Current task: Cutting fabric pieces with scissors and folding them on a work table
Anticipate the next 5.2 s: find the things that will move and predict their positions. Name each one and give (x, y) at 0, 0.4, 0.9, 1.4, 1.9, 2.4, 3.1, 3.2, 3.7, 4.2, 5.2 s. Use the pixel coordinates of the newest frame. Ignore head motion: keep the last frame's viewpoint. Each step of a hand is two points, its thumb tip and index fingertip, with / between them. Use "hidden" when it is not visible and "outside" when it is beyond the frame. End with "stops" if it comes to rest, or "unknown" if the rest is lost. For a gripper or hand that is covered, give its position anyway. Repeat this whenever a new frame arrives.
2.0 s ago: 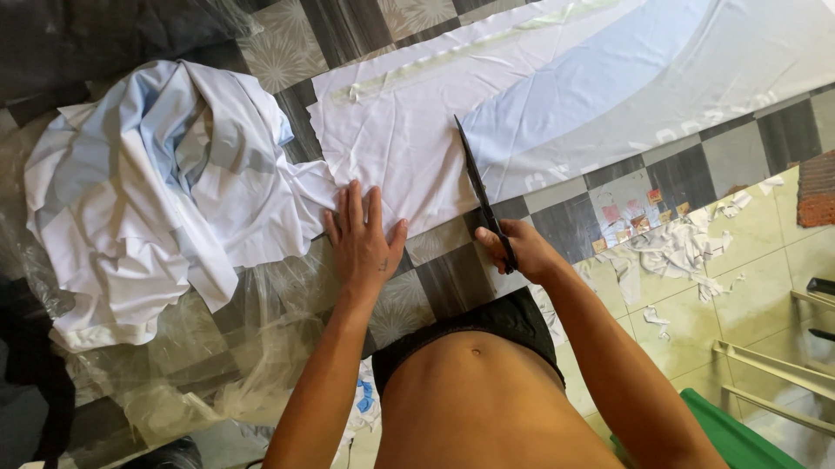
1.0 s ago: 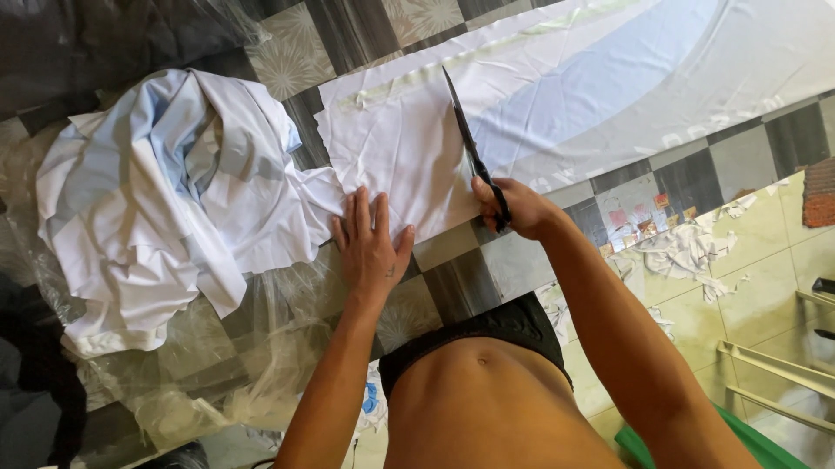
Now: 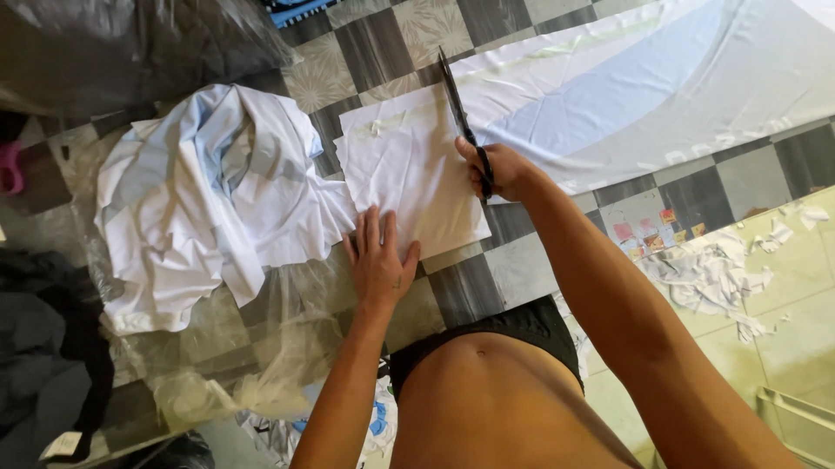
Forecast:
black scissors: (468, 135) (513, 181) (760, 254) outside outside outside outside outside outside outside outside
squarish white fabric offcut: (412, 172) (422, 269) (451, 272) stops
left hand: (417, 244)/(391, 212) (447, 290)/(430, 290) (531, 216)/(514, 191) (543, 179)/(528, 165) (629, 142)/(624, 118) (695, 147)/(683, 123) (704, 144)/(690, 120) (745, 130)/(737, 103) outside outside outside
right hand: (455, 138)/(472, 167) (510, 198)/(519, 224) (753, 269)/(742, 289) outside outside outside outside outside outside outside outside

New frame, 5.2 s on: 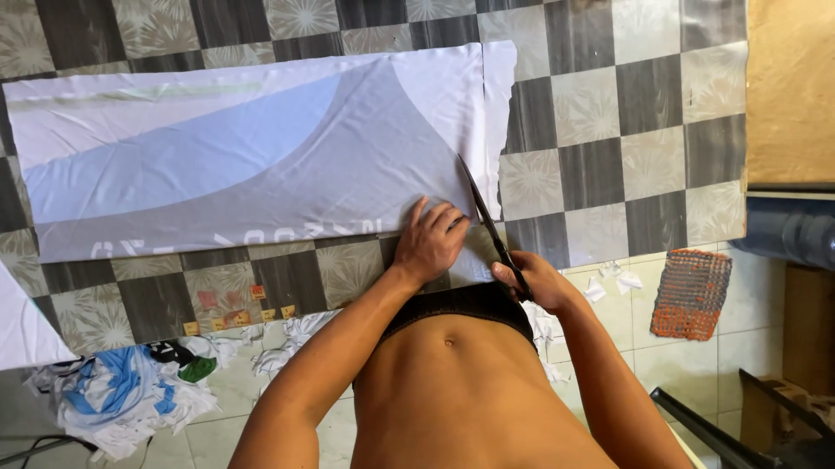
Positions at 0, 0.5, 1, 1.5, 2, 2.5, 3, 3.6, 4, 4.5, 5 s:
black scissors: (494, 237) (500, 230) (495, 215) (485, 194) (474, 182) (465, 176) (443, 164) (424, 155) (415, 148) (409, 140) (407, 132)
left hand: (463, 229)/(467, 220) (464, 229)/(468, 218) (463, 232)/(467, 219) (463, 231)/(467, 220) (462, 234)/(467, 219) (460, 236)/(466, 220) (440, 236)/(441, 221) (262, 235)/(220, 211) stops
right hand: (489, 266)/(503, 277) (495, 261)/(513, 272) (491, 247)/(511, 256) (482, 224)/(507, 234) (467, 209)/(491, 218) (454, 200)/(478, 212) (437, 187)/(459, 206) (409, 177)/(427, 201) (402, 165)/(418, 192) (393, 159)/(412, 184) (394, 153)/(411, 176)

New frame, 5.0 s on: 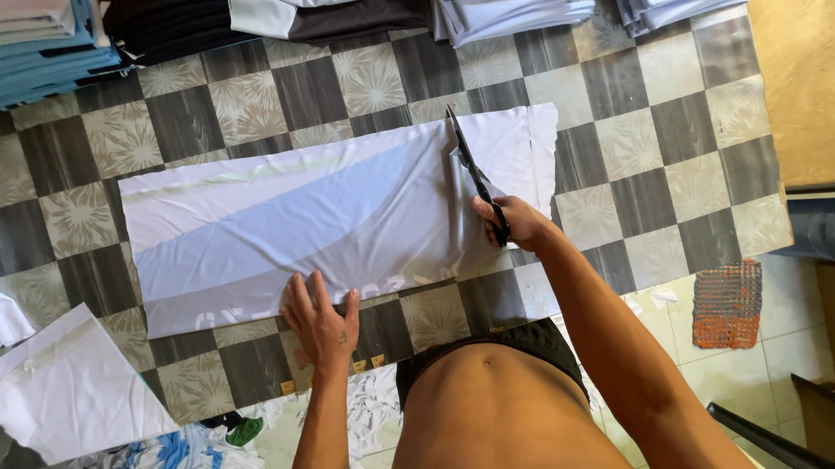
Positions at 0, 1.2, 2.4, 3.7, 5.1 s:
black scissors: (479, 181) (622, 243) (605, 167) (603, 172) (598, 168)
blue and grey printed fabric panel: (313, 228) (351, 235) (410, 247) stops
small tapered white fabric offcut: (517, 156) (622, 190) (616, 198) stops
left hand: (354, 291)/(315, 272) (502, 292)/(486, 250) (512, 257)/(473, 244) (528, 186)/(527, 194) (518, 213)/(492, 205)
right hand: (470, 200)/(483, 219) (616, 276)/(625, 276) (645, 191)/(643, 168) (632, 191)/(644, 183) (628, 189)/(629, 175)

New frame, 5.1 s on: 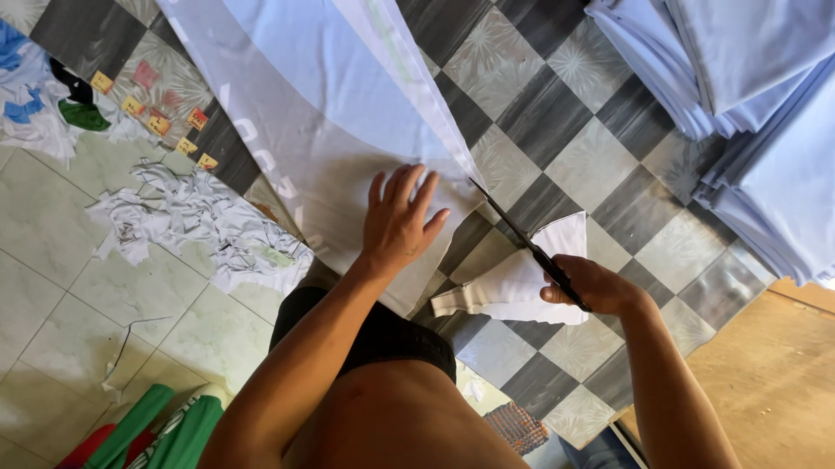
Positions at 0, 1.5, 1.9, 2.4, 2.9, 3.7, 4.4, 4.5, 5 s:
black scissors: (538, 253) (520, 231) (514, 224) (508, 214) (506, 205) (490, 190) (483, 177) (483, 177) (475, 171)
left hand: (446, 206)/(435, 171) (442, 221)/(424, 179) (444, 222)/(425, 178) (444, 225)/(424, 180) stops
right hand: (534, 290)/(548, 285) (515, 276)/(548, 271) (503, 268)/(537, 259) (501, 264)/(541, 252) (496, 257)/(536, 242) (479, 248)/(520, 235) (470, 231)/(508, 216) (470, 230)/(508, 218) (459, 221)/(499, 211)

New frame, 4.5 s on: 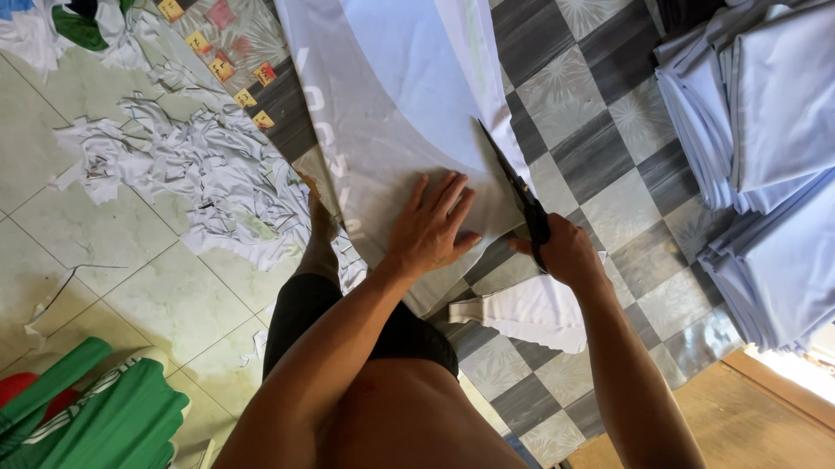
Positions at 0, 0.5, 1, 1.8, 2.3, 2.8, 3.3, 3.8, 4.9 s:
black scissors: (524, 198) (519, 191) (511, 177) (505, 160) (500, 149) (494, 134) (488, 117) (479, 97) (460, 55)
right hand: (503, 246)/(538, 242) (496, 234)/(531, 233) (486, 224)/(524, 219) (488, 200)/(520, 209) (485, 186)/(511, 199) (483, 164)/(505, 180) (476, 141)/(495, 159) (468, 120)/(486, 140) (444, 78)/(472, 102)

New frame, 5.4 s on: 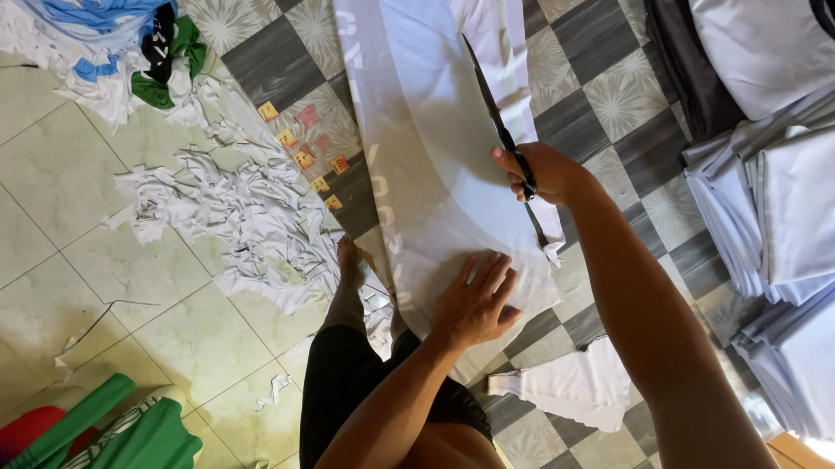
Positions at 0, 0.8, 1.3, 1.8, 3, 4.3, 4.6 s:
black scissors: (505, 133) (493, 111) (485, 91) (479, 75) (460, 26) (569, 182) (592, 345)
long white fabric strip: (509, 85) (509, 85) (509, 85) (509, 85) (509, 85) (582, 119) (599, 282)
left hand: (518, 309)/(514, 270) (517, 310)/(514, 271) (520, 314)/(514, 273) (518, 313)/(513, 276) (515, 309)/(510, 272) (468, 181)/(465, 168) outside
right hand: (489, 148)/(513, 169) (474, 123)/(498, 145) (468, 113)/(496, 128) (459, 90)/(482, 110) (443, 47)/(470, 66) (549, 197)/(556, 243) (566, 344)/(558, 358)

